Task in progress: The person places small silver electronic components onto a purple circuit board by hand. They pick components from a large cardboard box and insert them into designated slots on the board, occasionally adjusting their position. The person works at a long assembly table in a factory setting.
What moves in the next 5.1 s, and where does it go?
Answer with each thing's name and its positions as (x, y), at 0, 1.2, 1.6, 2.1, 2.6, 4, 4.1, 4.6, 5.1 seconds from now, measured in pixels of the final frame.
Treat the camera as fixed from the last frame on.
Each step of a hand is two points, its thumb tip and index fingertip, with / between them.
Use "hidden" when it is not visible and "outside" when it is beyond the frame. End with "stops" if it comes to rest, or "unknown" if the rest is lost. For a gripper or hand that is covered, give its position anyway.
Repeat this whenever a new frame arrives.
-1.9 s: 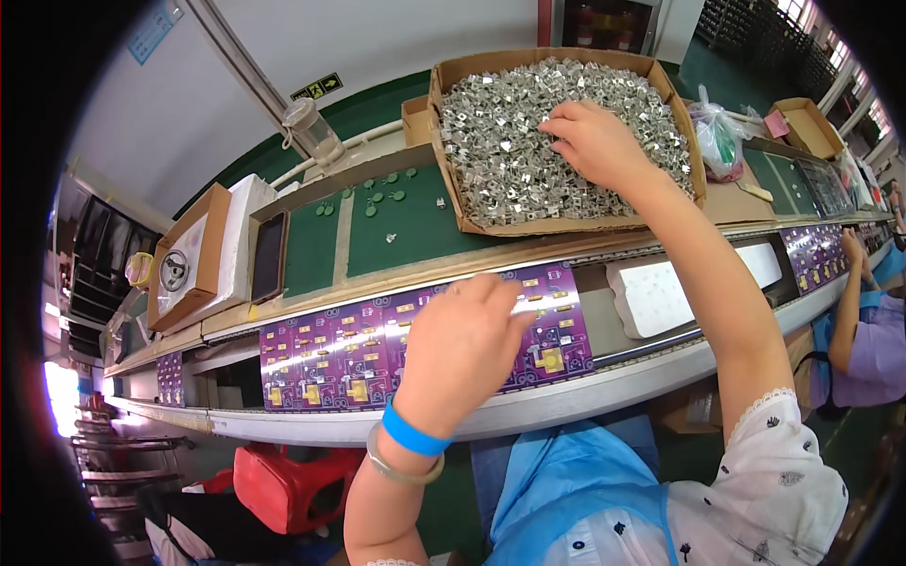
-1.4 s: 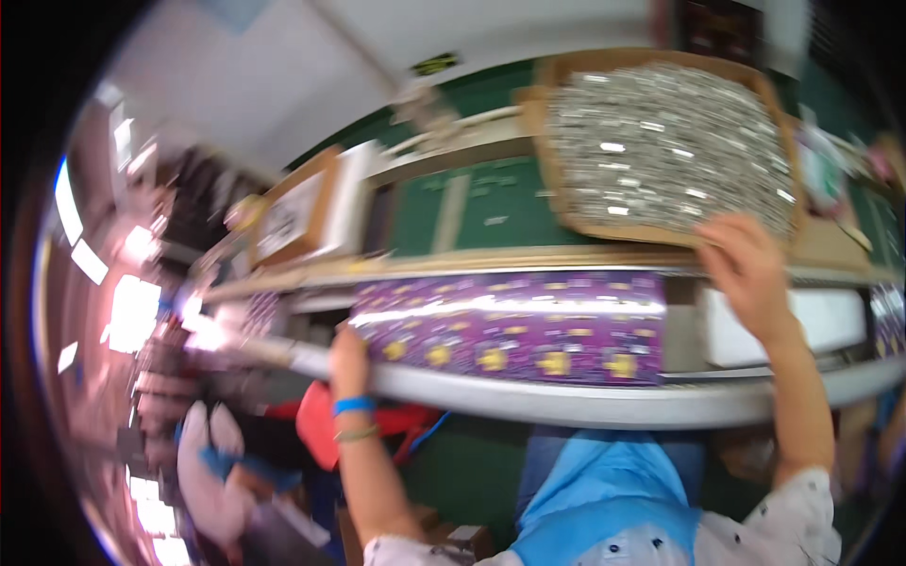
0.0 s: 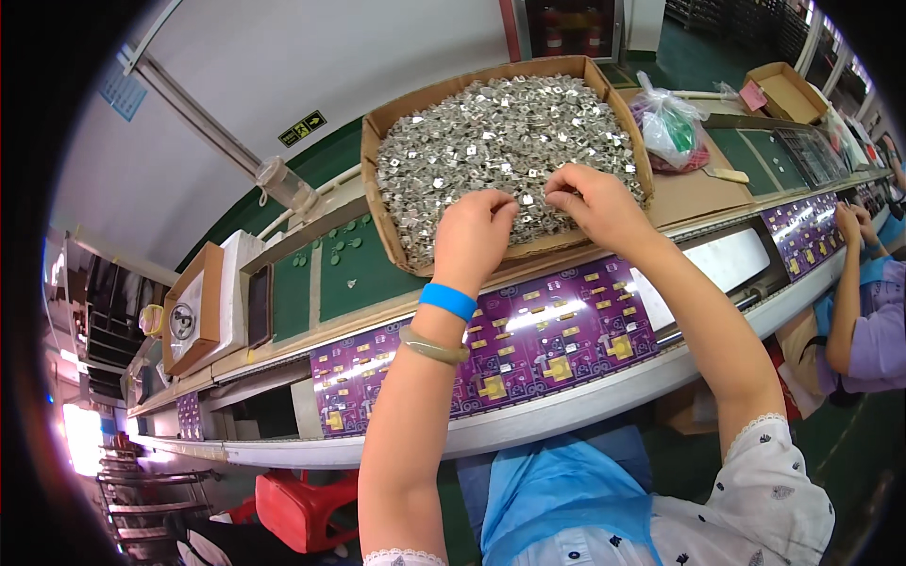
small silver component: (549, 197) (602, 269) (611, 265) stops
small silver component: (514, 204) (579, 301) (586, 294) stops
small silver component: hidden hidden hidden hidden (546, 204) (552, 287) stops
small silver component: hidden hidden hidden hidden (507, 201) (512, 313) (513, 314) (524, 310) (528, 309)
left hand: (513, 208)/(506, 205) (569, 307)/(572, 289) (582, 299)/(579, 287) (593, 302)/(583, 295) (511, 206)/(504, 189) (511, 320)/(509, 304) (511, 320)/(508, 306) (521, 317)/(521, 304) (527, 318)/(527, 305)
right hand: (552, 199)/(554, 193) (606, 277)/(608, 263) (615, 268)/(616, 247) (631, 246)/(625, 235) (552, 215)/(556, 201) (561, 285)/(556, 279) (560, 287)/(555, 281) (562, 289)/(557, 280) (569, 282)/(569, 274)

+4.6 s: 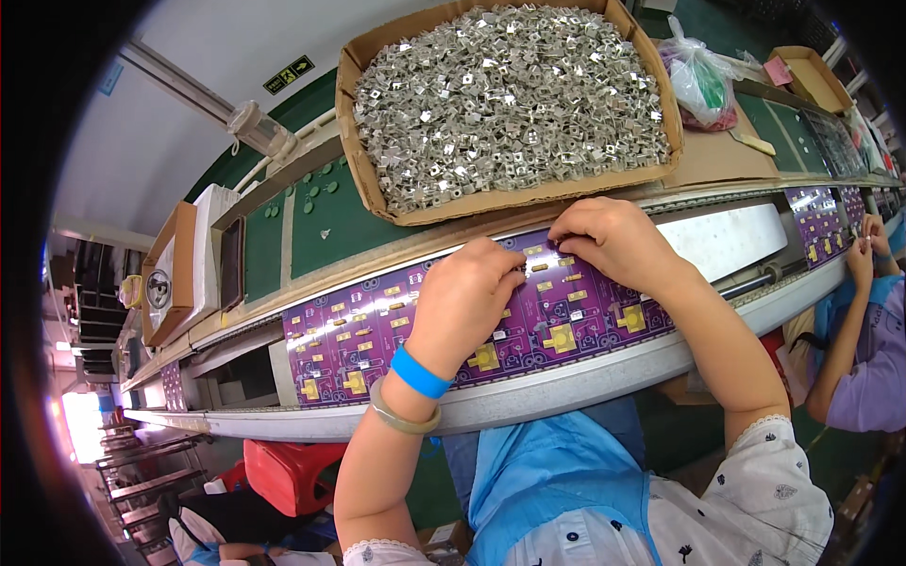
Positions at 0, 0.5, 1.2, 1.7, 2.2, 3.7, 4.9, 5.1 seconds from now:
small silver component: hidden hidden hidden (536, 169) (536, 151) (483, 258) stops
small silver component: hidden hidden hidden (526, 170) (475, 152) (453, 290) stops
small silver component: hidden hidden hidden hidden hidden hidden (516, 135) (464, 129)
left hand: (517, 276)/(519, 261) (524, 278)/(525, 262) (522, 261)/(520, 243) (526, 180)/(520, 172) (478, 162)/(478, 145) (452, 297)/(452, 277) (509, 142)/(508, 133) (457, 147)/(459, 120)
right hand: (566, 246)/(561, 235) (576, 239)/(576, 229) (583, 207)/(578, 196) (553, 168)/(548, 161) (544, 161)/(541, 144) (497, 260)/(493, 250) (555, 152)/(555, 134) (557, 145)/(565, 130)

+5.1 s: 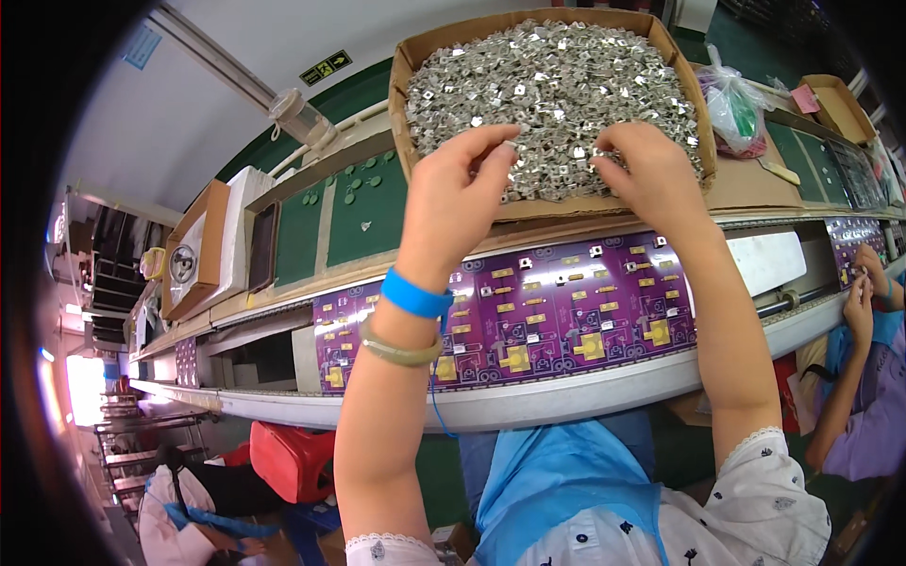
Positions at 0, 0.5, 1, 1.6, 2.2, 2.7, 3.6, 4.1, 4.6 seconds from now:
small silver component: (595, 154) (464, 268) (458, 280) (447, 279) stops
small silver component: (515, 139) (403, 266) (414, 300) (426, 300) hidden hidden hidden hidden (415, 304)
small silver component: hidden hidden hidden hidden (556, 172) (552, 177) (396, 284) (399, 288) (391, 290)
small silver component: hidden hidden hidden hidden (508, 178) (524, 159) (346, 303) (361, 314) (372, 312)
left hand: (508, 155)/(510, 129) (401, 273)/(405, 255) (409, 306)/(409, 289) (419, 308)/(422, 296) (509, 186)/(508, 174) (526, 168)/(514, 160) (345, 309)/(346, 291) (360, 318)/(357, 305) (369, 319)/(368, 306)
right hand: (599, 162)/(607, 149) (479, 273)/(469, 264) (468, 274)/(467, 274) (488, 245)/(481, 234) (569, 177)/(565, 168) (568, 183)/(562, 177) (407, 285)/(402, 280) (407, 290)/(403, 282) (438, 283)/(436, 270)

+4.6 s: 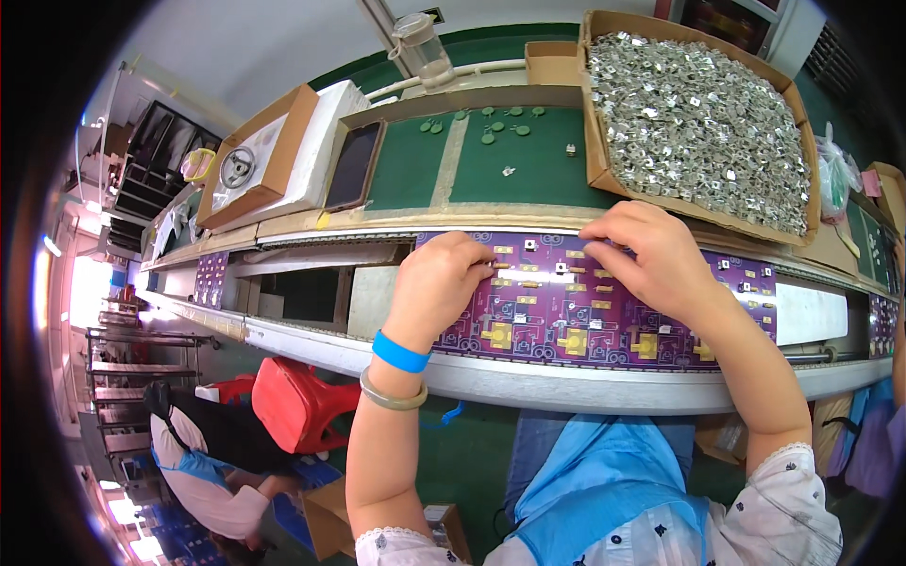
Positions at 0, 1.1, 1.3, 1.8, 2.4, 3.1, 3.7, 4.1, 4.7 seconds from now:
small silver component: hidden (724, 157) (735, 162) (738, 173) (706, 177) (501, 228) (451, 242) stops
small silver component: hidden hidden hidden hidden (662, 125) (438, 197) (420, 259) (427, 259) (428, 258)
left hand: (482, 271)/(485, 256) (680, 181)/(677, 172) (685, 183)/(681, 173) (692, 180)/(697, 176) (660, 132)/(660, 125) (437, 207)/(438, 190) (419, 267)/(416, 249) (423, 268)/(422, 251) (424, 267)/(425, 250)
right hand: (596, 251)/(593, 237) (718, 168)/(716, 156) (729, 167)/(729, 156) (739, 174)/(737, 162) (710, 182)/(700, 168) (523, 230)/(515, 217) (471, 241)/(468, 240) stops

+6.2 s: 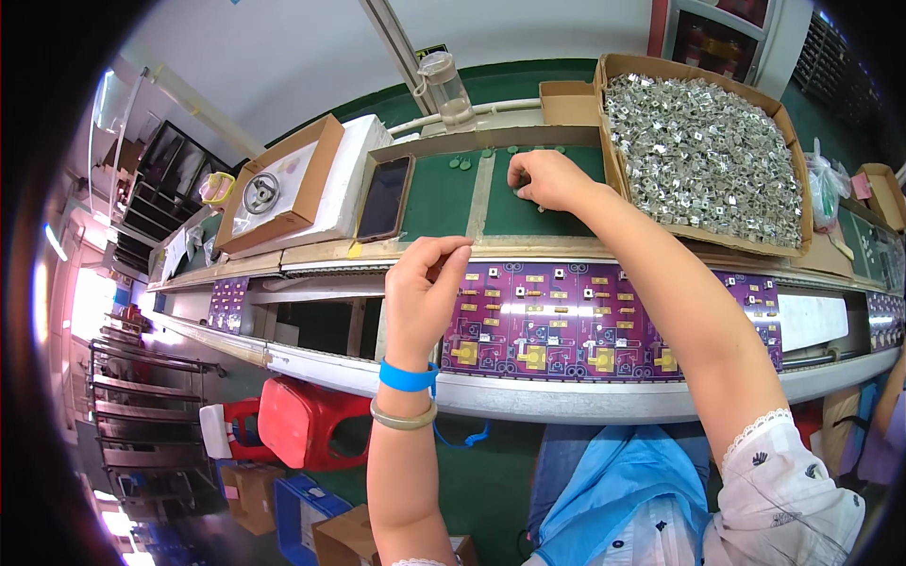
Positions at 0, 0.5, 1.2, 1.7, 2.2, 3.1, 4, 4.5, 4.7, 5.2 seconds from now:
green disc component: (515, 190) (513, 152) (762, 307) (786, 359) (778, 339) (772, 339) (768, 340) (778, 339) stops
left hand: (463, 253)/(465, 243) (522, 206)/(511, 185) (482, 174)/(481, 166) (682, 359)/(688, 367) (755, 404)/(761, 371) (752, 407)/(757, 372) (753, 407)/(759, 371) (765, 388)/(756, 365) (749, 390)/(745, 372) (725, 404)/(724, 373)
right hand: (521, 194)/(513, 184) (518, 164)/(511, 149) (782, 327)/(767, 309) (785, 366)/(785, 352) (781, 344)/(778, 334) (771, 344)/(774, 334) (768, 347)/(770, 336) (761, 418)/(764, 395) (746, 431)/(750, 410) (759, 354)/(760, 340)

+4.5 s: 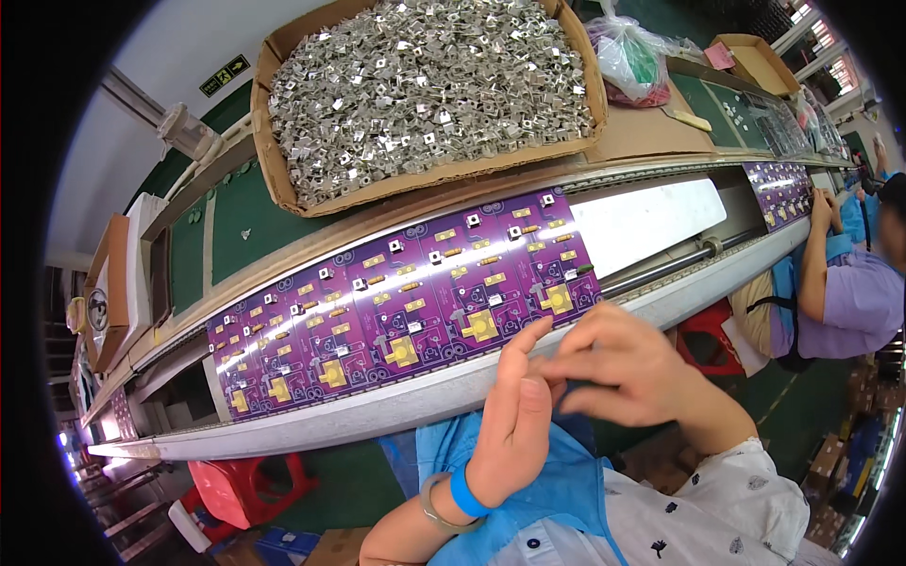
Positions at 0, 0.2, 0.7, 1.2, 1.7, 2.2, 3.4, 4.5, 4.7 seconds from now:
green disc component: hidden hidden (533, 296) (503, 294) (500, 293) (500, 293) (489, 306) hidden hidden
green disc component: hidden hidden hidden hidden hidden hidden (456, 427) (440, 317) (440, 317)
left hand: (534, 370)/(544, 319) (505, 380)/(531, 332) (519, 376)/(501, 340) (528, 376)/(502, 333) (531, 378)/(506, 335) (533, 379)/(507, 332) (385, 431)/(418, 350) (491, 405)/(449, 360) (498, 405)/(452, 360)
right hand: (568, 394)/(554, 368) (546, 415)/(537, 393) (548, 303)/(541, 285) (525, 297)/(524, 283) (523, 294)/(523, 283) (522, 291)/(523, 281) (459, 433)/(448, 411) (454, 317)/(442, 308) (451, 316)/(443, 307)

